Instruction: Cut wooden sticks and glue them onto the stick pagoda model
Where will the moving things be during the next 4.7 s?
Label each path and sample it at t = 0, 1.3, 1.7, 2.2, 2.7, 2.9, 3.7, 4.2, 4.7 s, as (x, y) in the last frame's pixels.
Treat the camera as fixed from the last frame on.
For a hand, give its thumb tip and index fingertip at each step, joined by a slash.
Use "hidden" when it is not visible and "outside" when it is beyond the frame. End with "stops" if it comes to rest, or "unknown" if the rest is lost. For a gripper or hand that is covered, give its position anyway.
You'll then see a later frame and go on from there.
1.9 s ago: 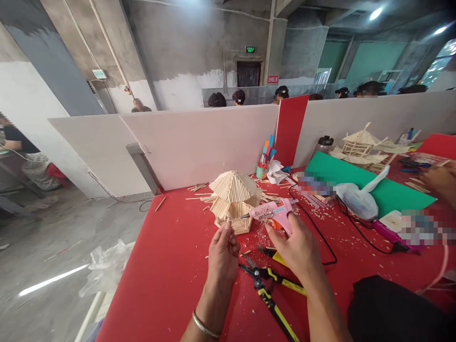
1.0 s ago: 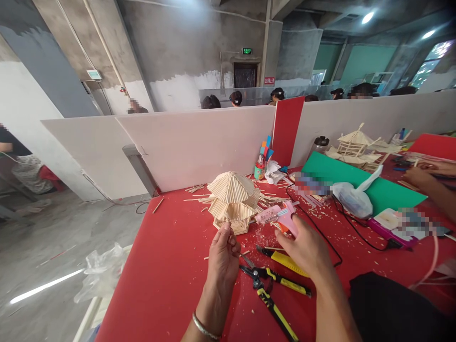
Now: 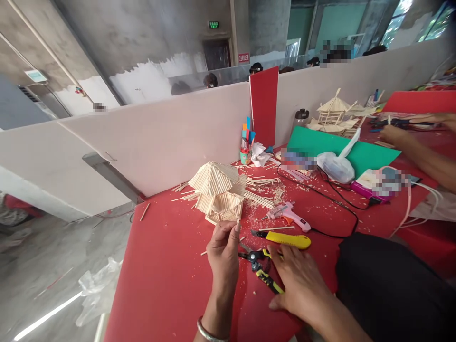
yellow and black cutting pliers: (261, 266) (273, 242) (271, 244) (271, 243) (270, 243) (270, 243) (277, 249) (279, 256) (261, 269)
short wooden stick piece: (238, 222) (237, 225) (237, 226) (237, 227) (238, 228) (239, 229) (246, 232) (237, 224) (229, 221)
left hand: (238, 226)/(238, 226) (242, 230)/(242, 230) (244, 232)/(247, 231) (238, 234)/(247, 231) (239, 234)/(247, 232) (239, 234)/(247, 233) (251, 236)/(256, 235) (237, 226)/(239, 227) (233, 224)/(230, 226)
right hand: (277, 302)/(268, 252) (297, 266)/(272, 227) (294, 264)/(269, 229) (294, 263)/(270, 230) (290, 264)/(269, 234) (290, 264)/(269, 232) (296, 270)/(278, 246) (304, 281)/(283, 254) (275, 260)/(264, 246)

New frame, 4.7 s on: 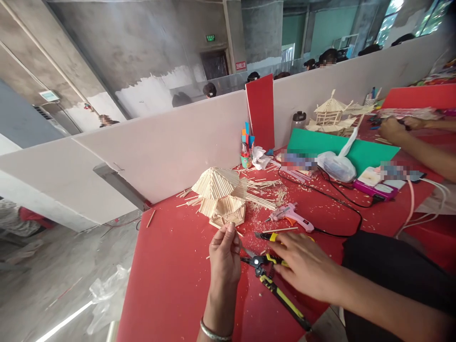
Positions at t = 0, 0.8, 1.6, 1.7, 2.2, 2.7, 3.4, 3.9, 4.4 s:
pink hot glue gun: (289, 212) (286, 212) (247, 191) (237, 191) (228, 195) stops
short wooden stick piece: (232, 223) (225, 222) (220, 218) stops
left hand: (235, 226)/(233, 228) (228, 225)/(227, 228) (221, 222)/(221, 227) (221, 221)/(220, 228) (220, 221)/(220, 228) (220, 220)/(220, 228) (220, 220)/(218, 230) (219, 218)/(217, 228) (219, 218)/(217, 222)
right hand: (279, 261)/(268, 248) (298, 225)/(296, 221) (251, 204)/(258, 195) (246, 200)/(247, 192) (244, 199)/(241, 194) (244, 199)/(238, 193) (246, 200)/(237, 193) (246, 199)/(241, 193) (247, 197)/(243, 194)

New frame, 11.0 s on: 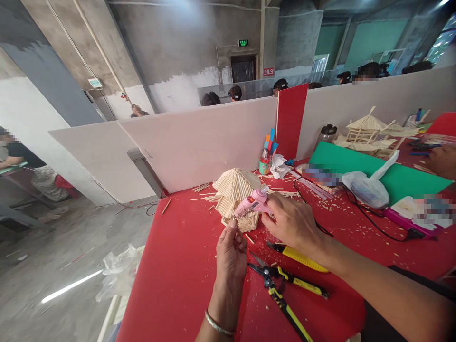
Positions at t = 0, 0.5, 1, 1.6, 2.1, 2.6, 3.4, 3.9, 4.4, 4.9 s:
pink hot glue gun: (253, 201) (283, 198) (311, 214) (346, 234) stops
yellow and black cutting pliers: (275, 282) (275, 282) (275, 282) (275, 282) (280, 283) (304, 268) (274, 266) stops
short wooden stick piece: (234, 219) (242, 223) (260, 229) (275, 240) (267, 235) (265, 234) (264, 237) stops
left hand: (238, 221)/(235, 229) (244, 225)/(242, 227) (261, 233)/(260, 233) (277, 242)/(277, 238) (269, 241)/(271, 239) (262, 240)/(268, 239) (263, 245)/(271, 243) (265, 245)/(272, 243) (274, 239)/(265, 243) (275, 239)/(267, 243)
right hand: (267, 209)/(261, 200) (290, 210)/(292, 203) unknown

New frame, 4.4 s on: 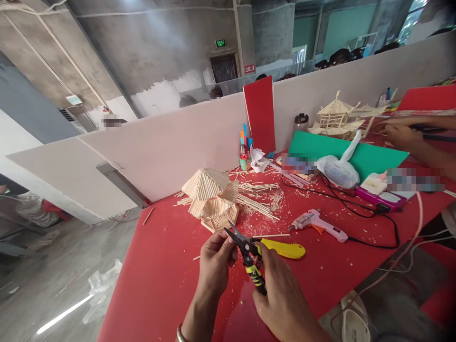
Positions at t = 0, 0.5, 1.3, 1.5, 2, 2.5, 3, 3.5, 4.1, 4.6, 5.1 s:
pink hot glue gun: (313, 220) (313, 220) (313, 220) (313, 220) (313, 220) (312, 221) (298, 191) (235, 205) (225, 211) (221, 215) (224, 216)
yellow and black cutting pliers: (252, 261) (250, 264) (251, 263) (257, 261) (254, 270) (257, 275) stops
short wooden stick piece: (230, 237) (230, 238) (229, 239) (230, 238) (222, 233) (217, 231) (208, 227) (205, 222) stops
left hand: (236, 237)/(232, 241) (236, 237)/(234, 242) (236, 237)/(233, 243) (236, 237)/(233, 242) (226, 236)/(222, 240) (221, 232)/(217, 237) (212, 229)/(208, 234) (207, 225)/(203, 227) stops
right hand: (261, 282)/(254, 243) (257, 285)/(251, 252) (259, 286)/(254, 251) (263, 280)/(257, 252) (262, 286)/(260, 253) (326, 232)/(324, 223) (300, 212)/(303, 213) (236, 215)/(244, 212) (229, 220)/(235, 217) (227, 223)/(232, 222) (230, 225)/(233, 217)

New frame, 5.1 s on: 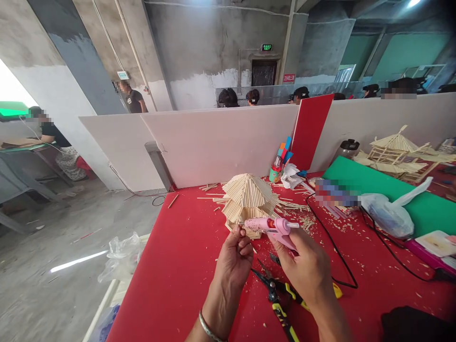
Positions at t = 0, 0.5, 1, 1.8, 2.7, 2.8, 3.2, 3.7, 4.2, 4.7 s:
right hand: (275, 238)/(277, 230) (274, 238)/(277, 232) (269, 231)/(280, 222) (279, 231)/(278, 225) (280, 232)/(281, 225) (279, 232)/(280, 225) (280, 232)/(280, 224) (277, 231)/(279, 225) stops

